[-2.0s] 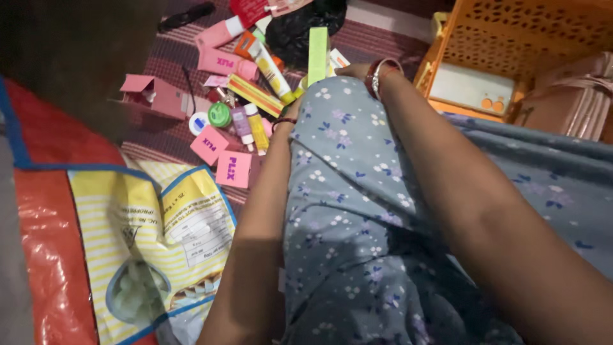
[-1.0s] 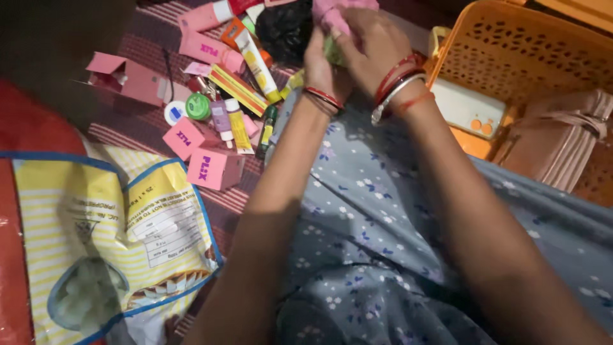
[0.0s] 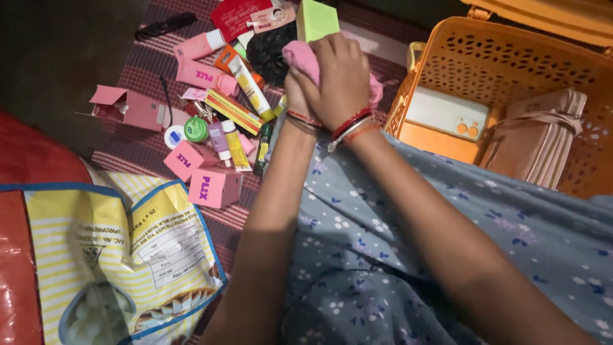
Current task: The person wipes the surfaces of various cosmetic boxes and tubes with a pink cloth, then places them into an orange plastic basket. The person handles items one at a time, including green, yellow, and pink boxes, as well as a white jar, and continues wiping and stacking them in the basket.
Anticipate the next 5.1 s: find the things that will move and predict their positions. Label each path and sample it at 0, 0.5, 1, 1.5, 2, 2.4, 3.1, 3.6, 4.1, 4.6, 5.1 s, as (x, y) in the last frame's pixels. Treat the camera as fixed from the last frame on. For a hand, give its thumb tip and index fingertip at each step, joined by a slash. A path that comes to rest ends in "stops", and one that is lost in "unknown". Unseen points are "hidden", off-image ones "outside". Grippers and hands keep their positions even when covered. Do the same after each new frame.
light green carton: (318, 27) (333, 26) outside (332, 16) (339, 13) (375, 36) outside (352, 90) (328, 80) (382, 64) (299, 112)
pink cloth: (306, 61) (387, 8) (321, 17) (337, 84) (353, 100) (365, 119) (364, 59) (364, 3) (405, 25) (354, 109) (360, 89)
left hand: (295, 51)/(320, 42) (303, 37)/(336, 24) (306, 43)/(335, 28) (298, 40)/(335, 31) (318, 35)/(344, 32) (358, 54)/(367, 41) (326, 78)/(358, 49) (342, 93)/(350, 58) (264, 126)/(318, 71) (288, 123)/(318, 97) (305, 138)/(302, 99)
right hand: (293, 71)/(311, 49) (372, 6)/(381, 4) (312, 43)/outside (322, 104)/(333, 59) (349, 116)/(364, 78) (364, 126)/(368, 106) (325, 92)/(340, 40) (355, 23)/outside (400, 39)/(414, 18) (312, 143)/(306, 119) (340, 115)/(340, 90)

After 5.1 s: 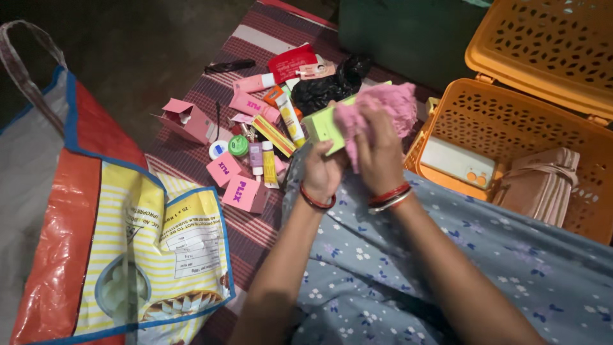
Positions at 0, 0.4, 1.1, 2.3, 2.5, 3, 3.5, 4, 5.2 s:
light green carton: (330, 125) (329, 132) (330, 147) (296, 135) (298, 119) (288, 100) (305, 122) (327, 120) (311, 197)
pink cloth: (378, 112) (363, 102) (343, 103) (338, 125) (344, 134) (339, 135) (357, 153) (354, 155) (338, 131)
left hand: (331, 144)/(334, 117) (323, 156)/(316, 132) (335, 160)/(326, 132) (311, 137)/(305, 117) (294, 126)/(316, 114) (283, 135)/(300, 119) (291, 134)/(313, 123) (316, 161)/(329, 140) (291, 150)/(304, 146)
right hand: (361, 130)/(363, 111) (369, 115)/(368, 99) (347, 102)/(350, 93) (344, 123)/(350, 116) (348, 127)/(350, 117) (302, 143)/(298, 114) (350, 181)/(348, 157) (334, 171)/(348, 136) (298, 143)/(303, 113)

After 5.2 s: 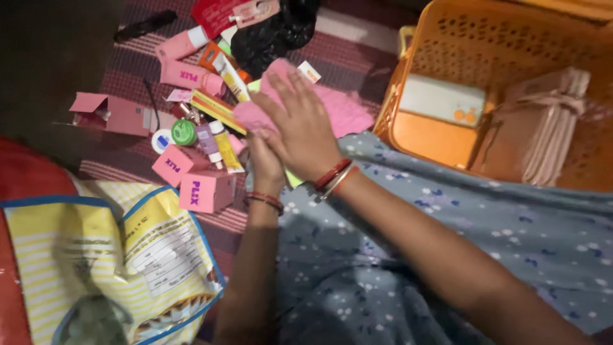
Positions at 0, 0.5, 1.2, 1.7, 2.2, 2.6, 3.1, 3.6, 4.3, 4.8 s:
light green carton: (293, 178) (284, 96) (295, 109) (323, 148) (305, 162) (328, 192) (330, 177) (378, 156) (482, 97) (468, 85)
pink cloth: (306, 105) (325, 118) (375, 125) (374, 138) (369, 138) (348, 99) (394, 96) (397, 191) stops
left hand: (255, 130)/(270, 120) (265, 108)/(274, 89) (266, 100)/(271, 79) (310, 146)/(329, 118) (296, 153)/(316, 123) (329, 169)/(340, 154) (319, 153)/(329, 132) (358, 148)/(355, 103) (461, 67)/(461, 66) (431, 74)/(436, 54)
right hand: (259, 137)/(255, 96) (295, 171)/(292, 131) (391, 172)/(396, 133) (386, 174)/(398, 159) (418, 139)/(405, 157) (361, 118)/(352, 106) (429, 83)/(407, 120) (396, 121)/(406, 71) outside outside

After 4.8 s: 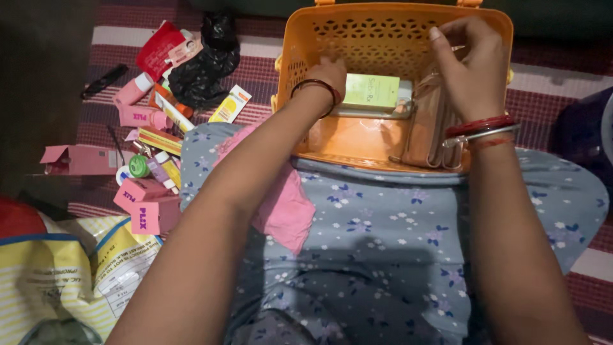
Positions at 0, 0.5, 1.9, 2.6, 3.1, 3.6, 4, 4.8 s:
light green carton: (367, 92) (383, 95) (357, 96) stops
pink cloth: (280, 196) (280, 196) (280, 196) (154, 127) (191, 173) (194, 144) (200, 142) (196, 167)
white tube with yellow cap: (176, 115) (176, 115) (176, 115) (176, 115) (176, 115) (185, 106) (149, 96) (219, 127)
left hand: (334, 89)/(337, 71) (353, 85)/(352, 81) (246, 118)/(228, 105) (81, 136)/(88, 134) (159, 148)/(157, 146) (202, 113)/(192, 118) (167, 108)/(159, 106) (171, 166)/(201, 149)
right hand: (438, 35)/(442, 37) (434, 37)/(440, 38) (360, 88)/(365, 81) (164, 116)/(154, 99) (162, 183)/(163, 161) (179, 135)/(181, 127) (192, 133)/(193, 124) (169, 169)/(168, 147)

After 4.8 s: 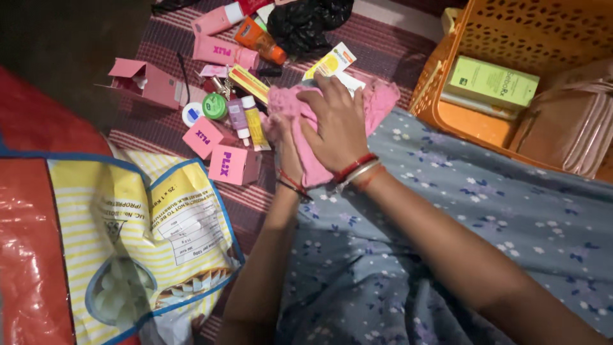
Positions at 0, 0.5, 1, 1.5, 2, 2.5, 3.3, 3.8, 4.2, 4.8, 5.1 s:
pink cloth: (321, 125) (336, 72) (362, 76) (320, 115) (343, 108) (332, 119) (324, 111) (338, 103) (365, 101) (383, 94) (383, 94)
white tube with yellow cap: (351, 84) (331, 134) (312, 117) (306, 138) (303, 130) (297, 136) (307, 130) (313, 126) (289, 104) outside (489, 75)
left hand: (278, 117)/(308, 104) (319, 111)/(327, 117) (304, 135)/(305, 111) (314, 147)/(305, 123) (307, 145)/(297, 116) (308, 141)/(308, 128) (302, 140)/(309, 131) (302, 138)/(305, 127) (240, 96)/(261, 75) outside (538, 76)/(553, 63)
right hand: (301, 121)/(304, 94) (347, 73)/(354, 64) (384, 50)/(398, 23) (326, 110)/(329, 85) (342, 105)/(331, 90) (317, 106)/(312, 93) (299, 116)/(286, 104) (347, 95)/(345, 88) (375, 91)/(375, 73) outside outside

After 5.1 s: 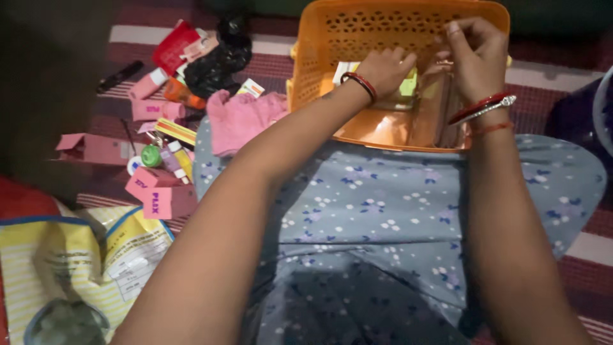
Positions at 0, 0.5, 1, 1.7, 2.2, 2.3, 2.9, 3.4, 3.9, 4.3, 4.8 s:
pink cloth: (241, 121) (241, 121) (241, 121) (221, 126) (207, 131) (212, 130) (211, 133) (190, 141) (208, 115) (219, 107) (230, 78)
white tube with yellow cap: (369, 77) (400, 69) (386, 72) stops
slim yellow and red box: (176, 132) (176, 132) (176, 132) (176, 132) (189, 129) (196, 128) (200, 111) (227, 102) (243, 160) (244, 161) (233, 137)
left hand: (402, 69)/(411, 55) (379, 62)/(379, 65) (383, 48)/(382, 41) (217, 120)/(213, 113) (171, 130)/(167, 126) (171, 133)/(161, 124) (174, 124)/(166, 114) (182, 121)/(210, 122) (189, 136)/(224, 130) (212, 153)/(218, 136) (204, 158)/(182, 132)
right hand: (452, 24)/(446, 29) (458, 17)/(458, 21) (436, 24)/(438, 24) (228, 120)/(228, 96) (191, 157)/(182, 118) (193, 155)/(187, 117) (199, 154)/(190, 121) (191, 153)/(192, 116) (197, 111)/(209, 89) (212, 96)/(221, 79) (214, 61)/(237, 30)

